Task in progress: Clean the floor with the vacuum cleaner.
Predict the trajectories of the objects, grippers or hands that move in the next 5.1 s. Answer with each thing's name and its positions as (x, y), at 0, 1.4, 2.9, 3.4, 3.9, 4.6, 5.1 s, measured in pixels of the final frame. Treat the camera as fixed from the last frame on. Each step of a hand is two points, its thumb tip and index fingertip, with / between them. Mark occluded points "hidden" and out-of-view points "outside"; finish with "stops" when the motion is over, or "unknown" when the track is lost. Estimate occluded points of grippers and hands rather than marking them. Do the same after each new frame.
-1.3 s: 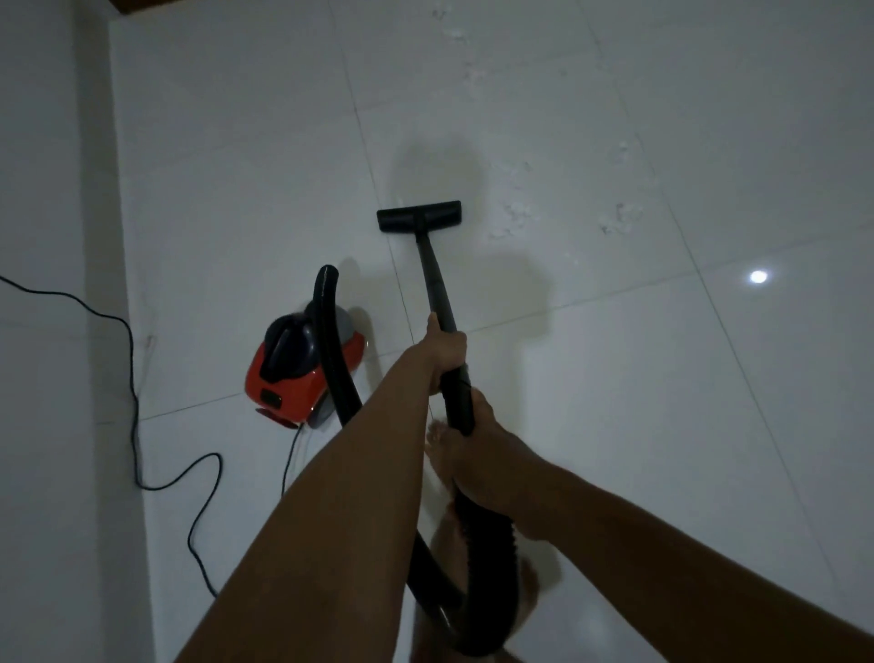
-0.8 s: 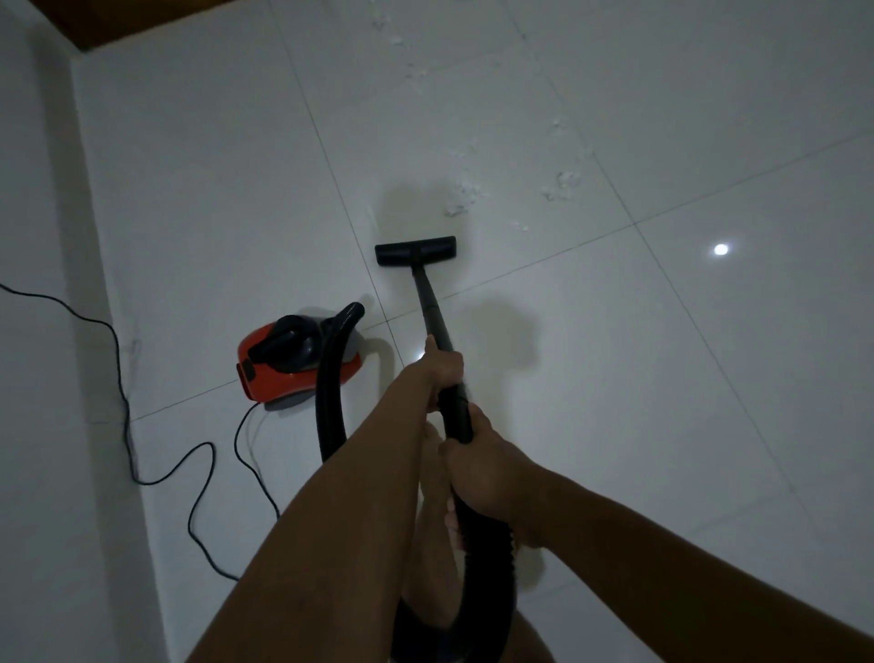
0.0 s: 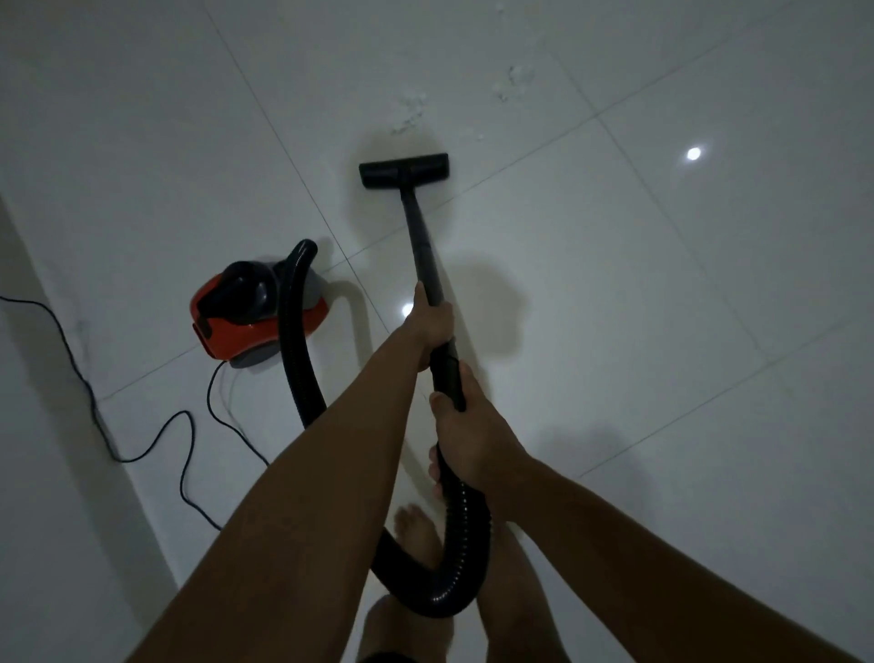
black vacuum wand with floor nozzle and hose: (432, 282) (439, 282) (438, 250) (444, 215) (443, 159) (431, 70) (456, 70)
red and black vacuum canister: (255, 313) (255, 313) (255, 313) (255, 313) (262, 298) (262, 278) (268, 276)
left hand: (448, 311)/(429, 287) (459, 315)/(432, 290) (456, 276)/(427, 256) (462, 247)/(435, 229) (463, 192)/(434, 177) (455, 115)/(427, 106) (478, 109)/(446, 101)
right hand: (433, 391)/(449, 352) (446, 392)/(454, 377) (445, 355)/(463, 328) (457, 321)/(470, 294) (458, 255)/(468, 233) (463, 160)/(473, 136) (496, 152)/(498, 132)

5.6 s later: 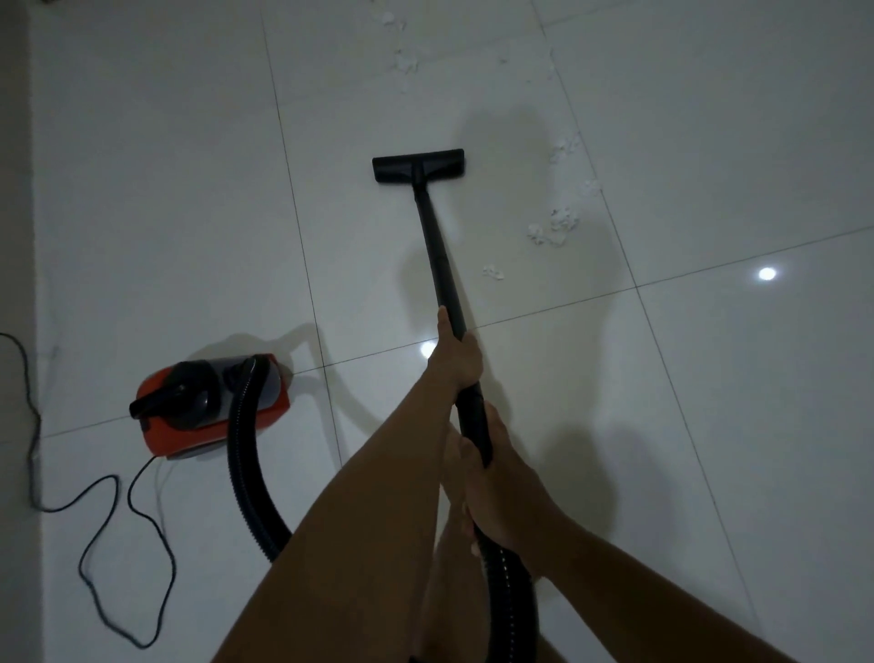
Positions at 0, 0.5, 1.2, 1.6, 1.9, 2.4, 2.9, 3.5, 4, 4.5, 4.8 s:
black vacuum wand with floor nozzle and hose: (447, 293) (431, 232) (416, 153) (421, 118) (426, 115) (436, 148) (423, 127) (396, 78) (398, 49) (423, 30) (427, 10)
left hand: (470, 333)/(440, 305) (456, 276)/(429, 255) (441, 200)/(416, 185) (451, 168)/(422, 158) (458, 169)/(427, 160) (469, 205)/(433, 193) (450, 186)/(421, 166) (429, 131)/(401, 123) (435, 106)/(408, 99) (452, 83)/(423, 78) (455, 61)/(425, 60)
right hand: (456, 429)/(473, 390) (442, 360)/(464, 325) (427, 266)/(448, 239) (440, 225)/(456, 198) (449, 215)/(460, 192) (459, 252)/(463, 228) (436, 218)/(437, 217) (405, 155)/(411, 146) (410, 114)/(421, 114) (438, 94)/(449, 92) (447, 73)/(455, 65)

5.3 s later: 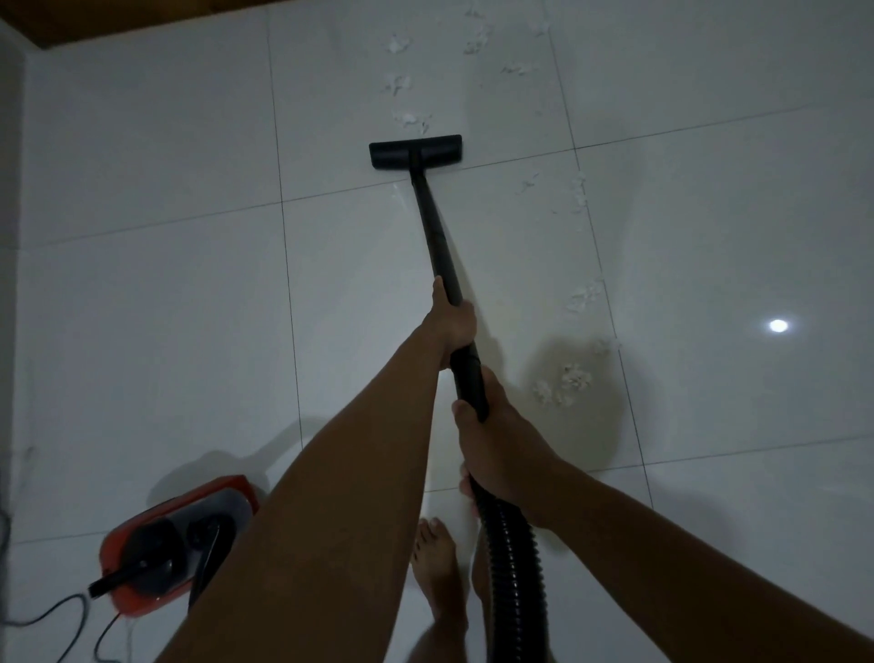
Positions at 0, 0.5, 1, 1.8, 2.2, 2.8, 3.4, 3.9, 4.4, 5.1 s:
black vacuum wand with floor nozzle and hose: (444, 268) (436, 242) (395, 182) (390, 125) (379, 99) (375, 82) (365, 39) outside outside (368, 51)
red and black vacuum canister: (178, 544) (178, 544) (114, 462) (167, 526) stops
left hand: (468, 301)/(436, 276) (462, 281)/(428, 257) (423, 227)/(396, 206) (418, 173)/(393, 159) (407, 149)/(383, 136) (399, 136)/(379, 123) (392, 94)/(373, 84) (404, 52)/(382, 47) (409, 31)/(388, 26) (394, 106)/(374, 96)
right hand: (457, 400)/(465, 359) (448, 370)/(459, 333) (395, 296)/(417, 263) (389, 232)/(419, 208) (374, 201)/(402, 177) (365, 189)/(396, 166) (348, 130)/(379, 107) (364, 73)/(398, 55) (373, 50)/(407, 39) (352, 148)/(378, 133)

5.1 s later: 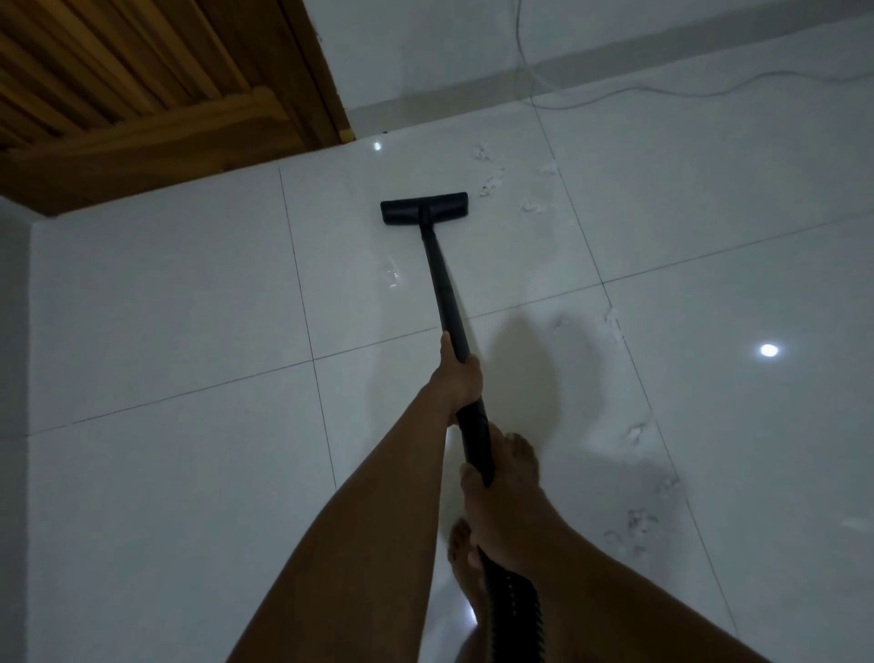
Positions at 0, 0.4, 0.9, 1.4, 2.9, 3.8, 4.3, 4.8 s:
black vacuum wand with floor nozzle and hose: (451, 317) (463, 414) outside outside outside outside outside outside
left hand: (474, 355)/(444, 331) (487, 446)/(454, 414) outside/(502, 628) outside outside outside outside outside
right hand: (468, 463)/(480, 419) (481, 594)/(496, 529) outside outside outside outside outside outside

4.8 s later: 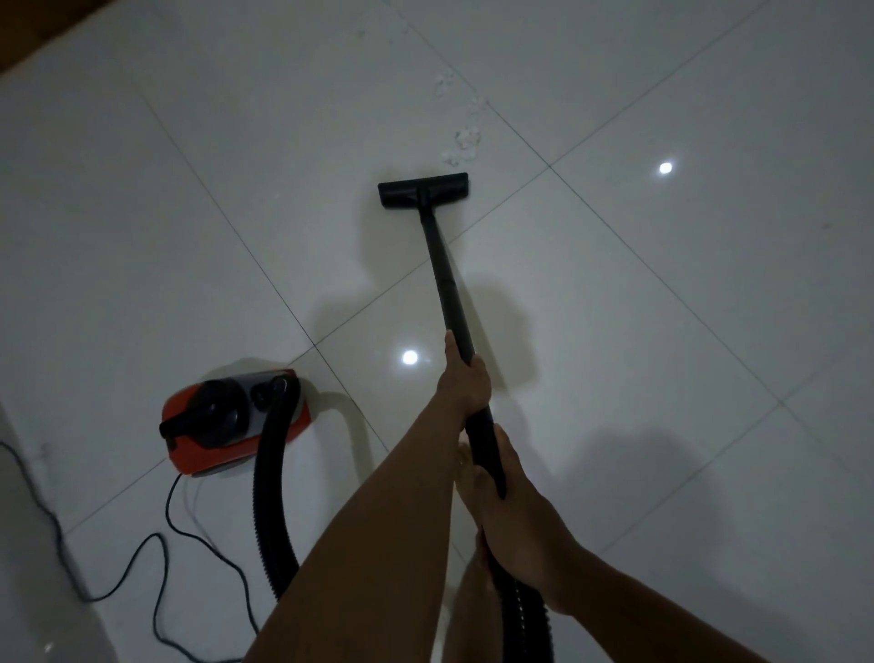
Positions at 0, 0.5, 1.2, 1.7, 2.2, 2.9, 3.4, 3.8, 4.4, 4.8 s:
black vacuum wand with floor nozzle and hose: (453, 314) (420, 238) (395, 128) (381, 40) (363, 0) outside outside outside outside outside
red and black vacuum canister: (234, 417) (209, 384) (218, 318) (221, 238) (213, 176) (165, 47) outside stops
left hand: (479, 354)/(448, 330) (453, 279)/(420, 264) (427, 173)/(398, 165) (411, 84)/(383, 86) (395, 42)/(369, 46) outside outside outside outside outside
right hand: (473, 460)/(483, 419) (439, 362)/(448, 329) (419, 208)/(429, 184) (414, 94)/(423, 82) (390, 55)/(397, 43) outside outside outside outside outside

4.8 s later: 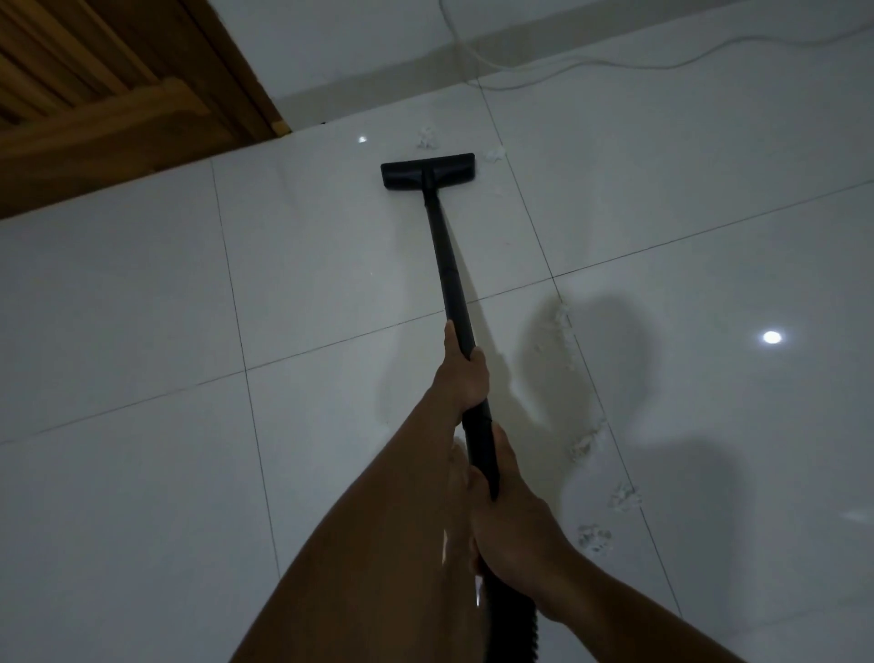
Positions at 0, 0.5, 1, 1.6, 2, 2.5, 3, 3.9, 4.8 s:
black vacuum wand with floor nozzle and hose: (455, 302) (431, 248) (414, 219) (413, 228) (406, 179) (403, 130) (402, 122) (480, 386) outside
left hand: (479, 347)/(448, 322) (456, 294)/(428, 272) (438, 265)/(411, 245) (444, 273)/(412, 254) (438, 233)/(408, 216) (431, 184)/(404, 171) (428, 174)/(403, 159) (506, 413)/(466, 378) outside
right hand: (469, 459)/(490, 406) (437, 386)/(462, 342) (412, 348)/(441, 309) (414, 353)/(439, 309) (407, 283)/(433, 250) (397, 216)/(427, 197) (396, 214)/(423, 193) (507, 586)/(514, 509) outside

